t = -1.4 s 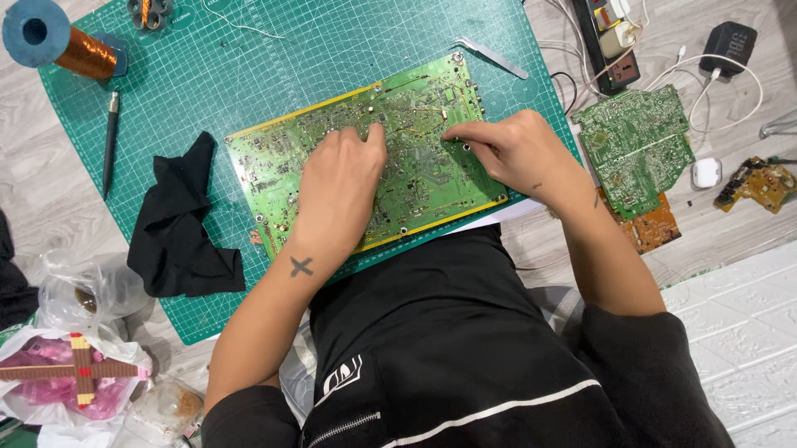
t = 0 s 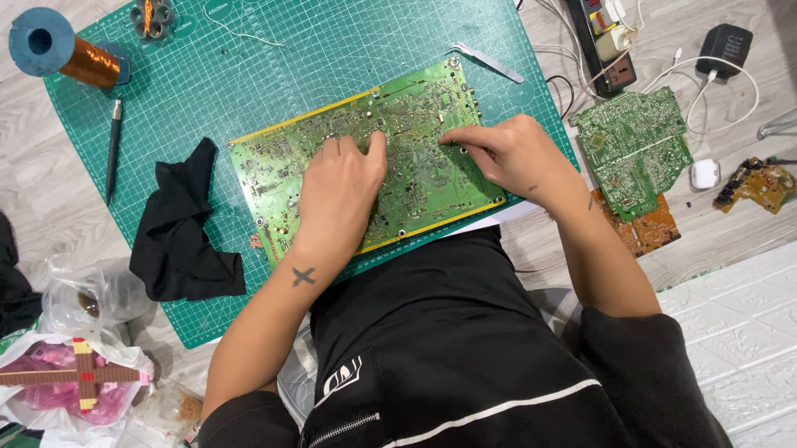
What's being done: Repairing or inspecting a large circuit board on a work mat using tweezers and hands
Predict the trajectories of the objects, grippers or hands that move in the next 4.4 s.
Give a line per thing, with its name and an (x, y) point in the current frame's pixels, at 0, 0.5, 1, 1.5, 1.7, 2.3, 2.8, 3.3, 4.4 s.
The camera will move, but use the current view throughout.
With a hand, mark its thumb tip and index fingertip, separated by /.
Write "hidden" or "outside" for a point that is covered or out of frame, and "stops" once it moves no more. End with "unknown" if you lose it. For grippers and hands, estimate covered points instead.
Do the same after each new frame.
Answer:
thin copper wire: (411, 134) (413, 135) (387, 145) (390, 140) (391, 139) (393, 142) (395, 142) (399, 139) (397, 134)
left hand: (352, 162)/(363, 149) (359, 158)/(366, 151) (322, 156)/(323, 157) (336, 163)/(339, 167) (336, 159)/(341, 166) (340, 160)/(346, 168) (340, 168)/(340, 174) (377, 245)/(342, 201) (358, 184)/(343, 156)
right hand: (469, 137)/(448, 140) (468, 137)/(447, 139) (467, 136)/(442, 137) (467, 133)/(444, 134) (467, 131)/(444, 132) (465, 132)/(442, 132) (467, 133)/(443, 132) (475, 129)/(446, 132) (482, 125)/(456, 121)

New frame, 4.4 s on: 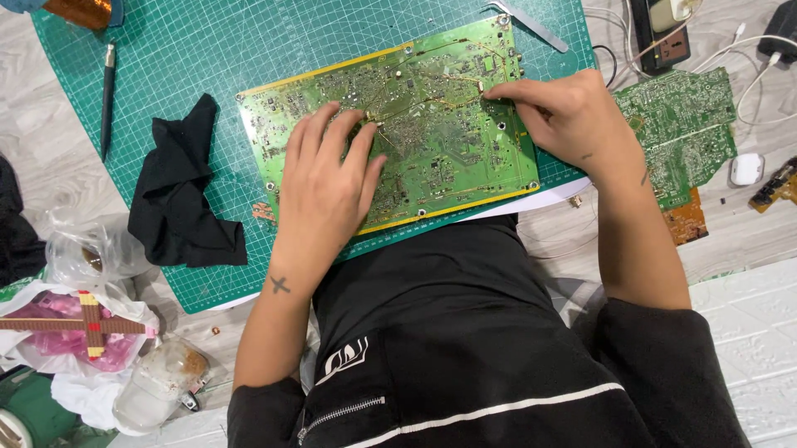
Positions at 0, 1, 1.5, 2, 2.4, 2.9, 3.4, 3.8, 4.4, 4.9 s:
thin copper wire: (430, 105) (438, 112) (440, 110) (440, 98) (445, 104) (447, 98) (423, 101) (392, 107) (396, 112) (430, 92)
left hand: (383, 157)/(369, 125) (386, 124)/(375, 123) (384, 123)/(381, 124) (378, 110)/(374, 110) (380, 109)/(376, 110) (381, 120)/(380, 120) (373, 122)/(378, 111) stops
right hand: (523, 101)/(495, 94) (522, 102)/(499, 102) (513, 109)/(490, 106) (531, 92)/(504, 94) (548, 93)/(518, 102) (554, 92)/(533, 96) (482, 123)/(475, 83) (412, 116)/(394, 84) (419, 113)/(410, 105) (522, 69)/(526, 62)

